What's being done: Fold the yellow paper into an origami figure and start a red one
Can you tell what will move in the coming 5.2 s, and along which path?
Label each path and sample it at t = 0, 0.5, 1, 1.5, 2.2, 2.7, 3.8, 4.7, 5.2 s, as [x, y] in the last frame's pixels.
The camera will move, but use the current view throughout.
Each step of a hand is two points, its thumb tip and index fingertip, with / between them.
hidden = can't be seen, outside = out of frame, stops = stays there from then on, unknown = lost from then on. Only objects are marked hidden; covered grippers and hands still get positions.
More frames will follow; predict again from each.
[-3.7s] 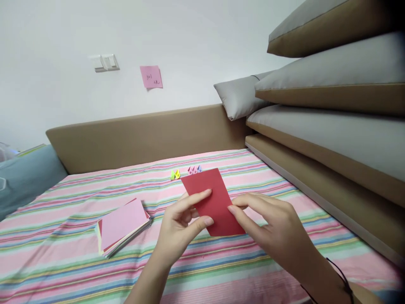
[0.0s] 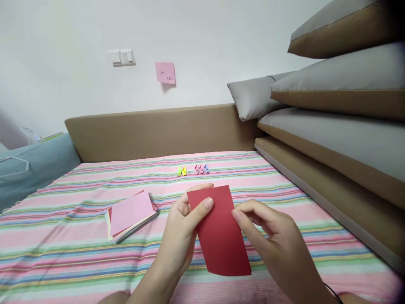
red paper sheet: [219, 231] [223, 233] [223, 235] [223, 234] [223, 235] [221, 235] [237, 218] [234, 193] [233, 193]
left hand: [215, 197]/[213, 191] [221, 201]/[224, 206] [219, 202]/[224, 213] [221, 204]/[225, 212] [225, 210]/[227, 214] [227, 208]/[226, 213] [240, 219]/[238, 209] [242, 223]/[239, 216] [242, 226]/[238, 214]
right hand: [235, 212]/[233, 226] [238, 215]/[236, 224] [237, 214]/[239, 226] [237, 217]/[233, 225] [236, 217]/[235, 225] [236, 217]/[233, 227] [256, 185]/[255, 188] [249, 189]/[251, 200] [249, 189]/[250, 200]

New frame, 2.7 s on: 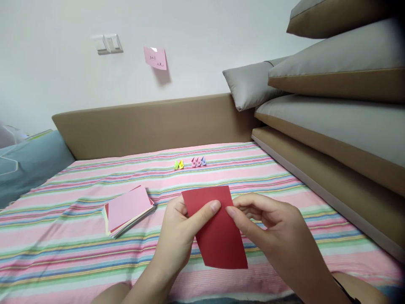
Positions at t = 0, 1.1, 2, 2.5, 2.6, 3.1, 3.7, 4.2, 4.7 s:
red paper sheet: [215, 227] [232, 210] [228, 185] [228, 184] [227, 185] [213, 173] [222, 168] [210, 182] [217, 178]
left hand: [221, 200]/[220, 205] [234, 211]/[233, 200] [236, 214]/[234, 207] [237, 217]/[233, 205] [237, 216]/[234, 207] [226, 203]/[221, 195] [219, 197]/[215, 196] [227, 202]/[225, 197] [215, 194]/[206, 199]
right hand: [230, 209]/[227, 218] [251, 175]/[250, 178] [244, 180]/[246, 191] [243, 180]/[245, 191] [243, 180]/[245, 191] [229, 195]/[230, 204] [235, 192]/[241, 203] [229, 200]/[231, 211] [233, 195]/[240, 206]

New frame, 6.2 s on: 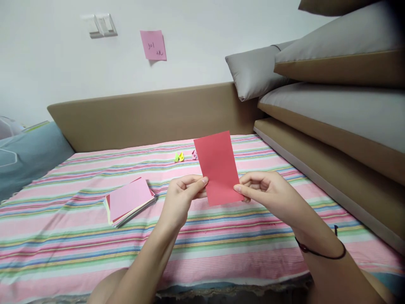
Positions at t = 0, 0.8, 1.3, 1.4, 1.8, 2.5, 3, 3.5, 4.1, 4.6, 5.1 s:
red paper sheet: [219, 169] [215, 189] [218, 183] [218, 182] [219, 170] [215, 173] [213, 176] [211, 180] [217, 182] [225, 193] [224, 196]
left hand: [210, 178]/[211, 188] [212, 194]/[210, 188] [211, 188]/[204, 196] [211, 186]/[203, 194] [213, 179]/[216, 181] [207, 174]/[209, 171] [202, 174]/[204, 173] [186, 166]/[186, 168] [189, 169]/[190, 171] [213, 205]/[215, 198] [222, 213]/[221, 203]
right hand: [234, 187]/[241, 195] [233, 199]/[243, 206] [235, 196]/[243, 204] [235, 195]/[244, 204] [233, 187]/[241, 195] [224, 190]/[231, 198] [223, 193]/[230, 200] [224, 194]/[231, 201] [233, 195]/[242, 204] [242, 206]/[256, 213] [243, 207]/[257, 214]

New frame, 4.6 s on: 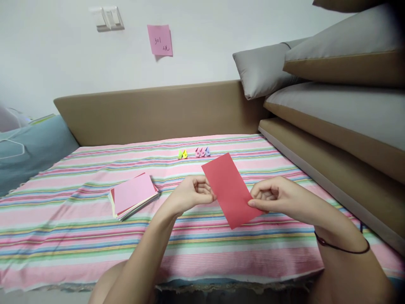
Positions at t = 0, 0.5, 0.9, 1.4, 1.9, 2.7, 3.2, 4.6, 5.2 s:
red paper sheet: [230, 190] [230, 193] [231, 190] [227, 207] [227, 206] [228, 206] [228, 206] [228, 206] [226, 194]
left hand: [219, 202]/[220, 195] [227, 210]/[226, 201] [221, 196]/[214, 199] [211, 215]/[218, 209] [216, 202]/[220, 203] [222, 216]/[220, 202] [226, 230]/[222, 202] [225, 219]/[217, 202] [220, 193]/[219, 195]
right hand: [248, 204]/[262, 212] [248, 204]/[262, 213] [246, 202]/[259, 210] [235, 216]/[244, 221] [236, 216]/[243, 221] [235, 216]/[242, 220] [236, 216]/[242, 221] [236, 217]/[243, 221] [234, 206]/[241, 210]

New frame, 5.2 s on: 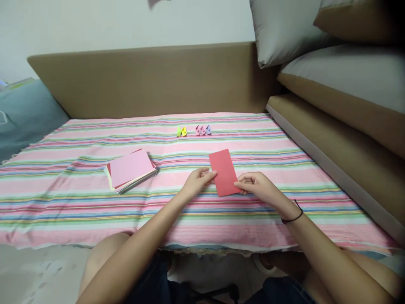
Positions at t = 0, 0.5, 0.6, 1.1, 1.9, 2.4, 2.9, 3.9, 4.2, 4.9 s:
red paper sheet: [224, 172] [227, 142] [231, 145] [235, 149] [236, 159] [238, 150] [241, 144] [249, 169] [250, 173] [252, 175]
left hand: [218, 171]/[217, 173] [216, 147]/[215, 158] [218, 149]/[218, 160] [218, 148]/[218, 165] [223, 157]/[224, 164] [222, 160]/[230, 158] [230, 160]/[230, 158] [233, 162]/[229, 162] [231, 159]/[231, 163] [229, 159]/[231, 167]
right hand: [232, 184]/[238, 188] [255, 149]/[247, 164] [254, 153]/[250, 166] [252, 158]/[259, 174] [249, 157]/[247, 166] [256, 149]/[243, 143] [255, 149]/[249, 145] [253, 158]/[259, 148] [254, 164]/[260, 151] [255, 165]/[261, 153]

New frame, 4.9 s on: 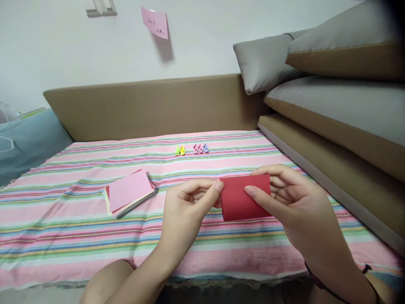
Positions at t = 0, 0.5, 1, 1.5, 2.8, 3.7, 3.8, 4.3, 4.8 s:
red paper sheet: [246, 198] [245, 199] [248, 200] [248, 200] [247, 204] [242, 230] [245, 226] [246, 210] [244, 211]
left hand: [224, 183]/[226, 191] [221, 184]/[225, 194] [220, 185]/[225, 188] [218, 182]/[218, 188] [218, 186]/[221, 190] [229, 204]/[233, 214] [230, 202]/[234, 212] [239, 198]/[237, 199] [231, 195]/[235, 203]
right hand: [248, 189]/[253, 177] [247, 191]/[254, 179] [249, 193]/[257, 176] [256, 190]/[262, 174] [255, 188]/[259, 179] [240, 198]/[237, 210] [241, 197]/[241, 208] [252, 184]/[252, 193] [247, 190]/[244, 190]

